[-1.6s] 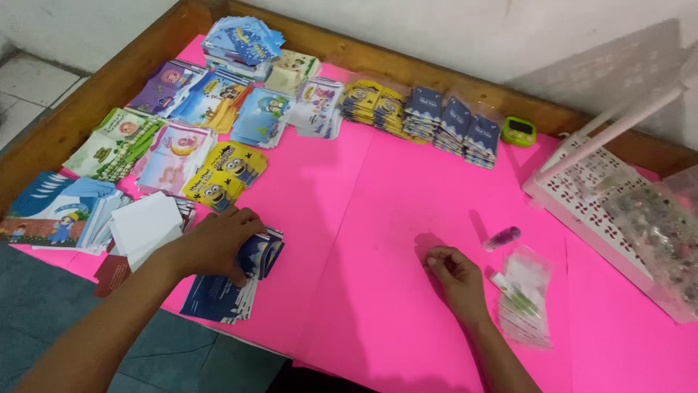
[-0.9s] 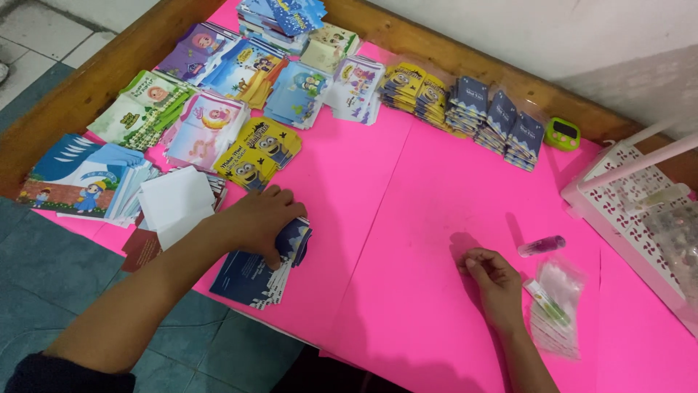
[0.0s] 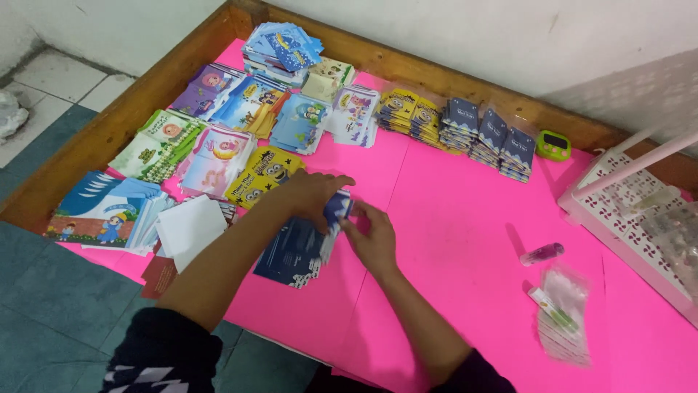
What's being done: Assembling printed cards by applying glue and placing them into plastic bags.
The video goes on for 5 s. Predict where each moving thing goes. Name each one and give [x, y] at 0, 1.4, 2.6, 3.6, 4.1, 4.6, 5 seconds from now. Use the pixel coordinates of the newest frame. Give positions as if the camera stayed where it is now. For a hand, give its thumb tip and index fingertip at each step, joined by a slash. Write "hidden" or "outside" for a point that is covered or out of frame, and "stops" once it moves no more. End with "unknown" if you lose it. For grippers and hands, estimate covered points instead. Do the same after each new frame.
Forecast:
navy printed envelope card with white back: [337, 209] [404, 218] [436, 234] [443, 239] [447, 245] stops
purple glue stick: [542, 254] [542, 254] [540, 250] [489, 254] [485, 252] [479, 254] [478, 266]
left hand: [322, 234]/[353, 184] [314, 250]/[319, 197] [423, 226]/[429, 195] [430, 228]/[440, 199] [435, 235]/[445, 205] stops
right hand: [338, 221]/[351, 204] [432, 219]/[437, 213] [529, 256]/[581, 240] [480, 260]/[515, 237] [477, 258]/[499, 234] [473, 261]/[483, 236] [470, 277]/[473, 250]

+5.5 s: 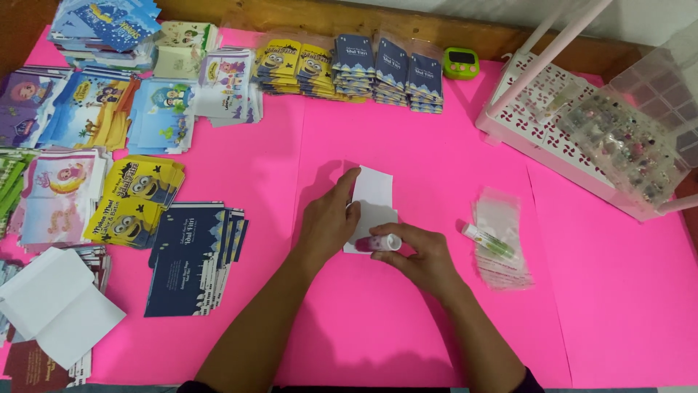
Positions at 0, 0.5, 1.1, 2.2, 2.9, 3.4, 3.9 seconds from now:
purple glue stick: [377, 243] [364, 244] [384, 239] [432, 207] [438, 204] stops
left hand: [354, 204]/[357, 170] [354, 206]/[358, 170] [353, 205]/[358, 170] [355, 200]/[355, 187] [370, 249]/[376, 229] [364, 227]/[371, 219] [352, 243]/[362, 228]
right hand: [372, 258]/[374, 232] [361, 255]/[358, 226] [381, 254]/[374, 222] [427, 220]/[443, 181] [403, 231]/[415, 216] [372, 254]/[373, 238] [375, 243]/[375, 236]

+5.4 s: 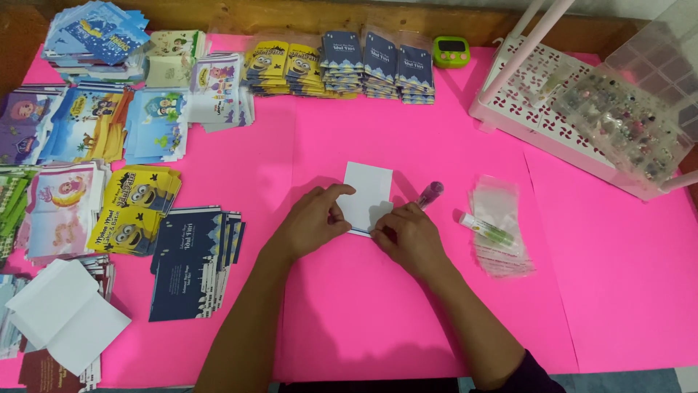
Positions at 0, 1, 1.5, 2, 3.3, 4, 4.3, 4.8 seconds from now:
navy printed envelope card with white back: [364, 199] [366, 197] [362, 198] [369, 203] [358, 213] [368, 211] stops
left hand: [345, 228]/[354, 197] [344, 230]/[354, 195] [343, 229]/[344, 182] [331, 214]/[336, 179] [323, 186]/[327, 175] [344, 244]/[343, 227] [343, 240]/[342, 234] [345, 242]/[340, 234]
right hand: [379, 234]/[381, 231] [373, 239]/[363, 238] [380, 242]/[371, 239] [388, 245]/[365, 229] [359, 239]/[361, 223] [357, 239]/[357, 227] [357, 241]/[358, 225] [362, 231]/[361, 228]

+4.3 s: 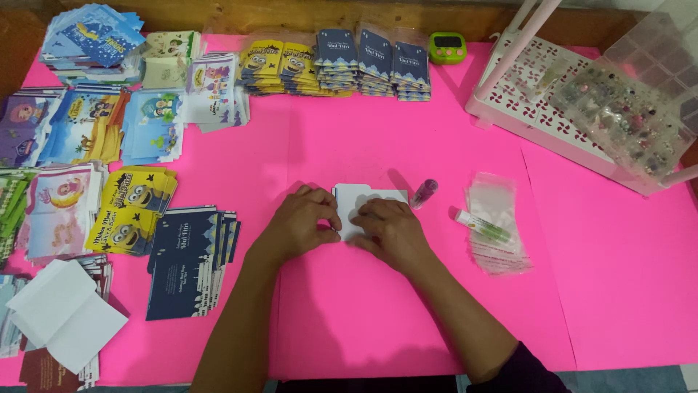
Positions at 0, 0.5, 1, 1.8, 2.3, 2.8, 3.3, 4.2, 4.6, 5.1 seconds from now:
left hand: [339, 238]/[338, 231] [341, 240]/[336, 232] [340, 234]/[335, 234] [341, 233]/[336, 237] [334, 225]/[344, 220] [334, 226]/[344, 208] [331, 227]/[344, 202] [330, 228]/[342, 198] [352, 227]/[344, 191] [336, 227]/[335, 182]
right hand: [353, 239]/[354, 223] [359, 228]/[358, 225] [357, 236]/[359, 228] [360, 238]/[362, 233] [363, 229]/[362, 228] [363, 227]/[360, 226] [365, 232]/[360, 232] [384, 239]/[366, 238] stops

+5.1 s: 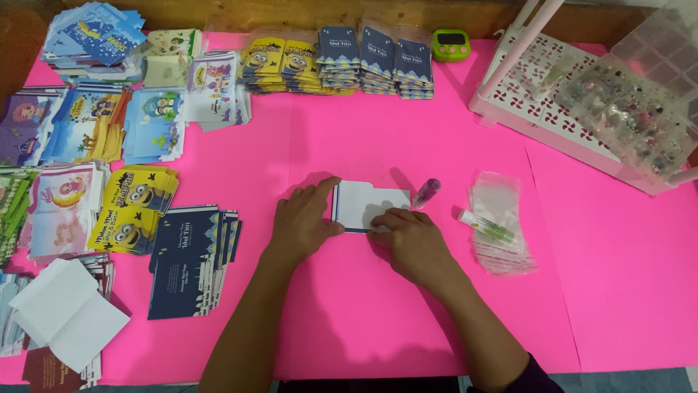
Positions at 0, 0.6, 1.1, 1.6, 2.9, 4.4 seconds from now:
navy printed envelope card with white back: [369, 206] [365, 211] [365, 246] [363, 242] [365, 250] [369, 223]
left hand: [338, 227]/[337, 182] [319, 202]/[328, 173] [335, 206]/[350, 181] [330, 226]/[343, 214] [348, 284]/[348, 249] [340, 241]/[348, 172]
right hand: [390, 241]/[371, 240] [377, 233]/[364, 222] [364, 232]/[358, 211] [370, 235]/[370, 210] [359, 243]/[359, 214] [403, 199]/[397, 191]

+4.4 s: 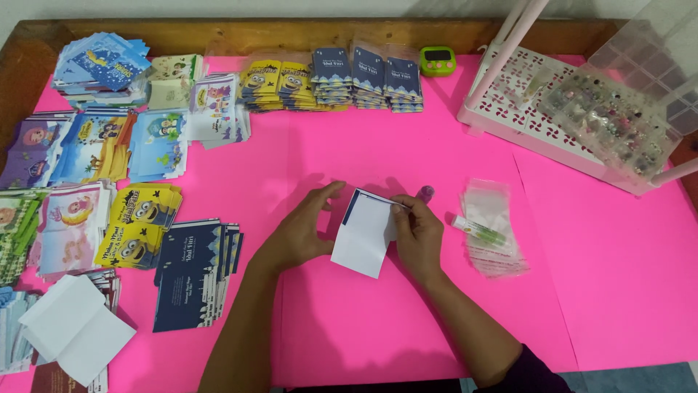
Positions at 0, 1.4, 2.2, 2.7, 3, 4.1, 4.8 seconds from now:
navy printed envelope card with white back: [365, 231] [363, 226] [368, 214] [370, 218] [372, 218] [380, 216] [371, 209]
left hand: [337, 249]/[343, 183] [339, 223]/[339, 216] [336, 213]/[343, 207] [344, 237]/[348, 221] [353, 245]/[353, 230] [354, 237]/[352, 222] [339, 221]/[342, 226]
right hand: [397, 207]/[390, 200] [379, 222]/[390, 190] [371, 229]/[398, 185] [372, 226]/[397, 186] [373, 224]/[397, 186] [382, 223]/[408, 184] [369, 216]/[366, 210]

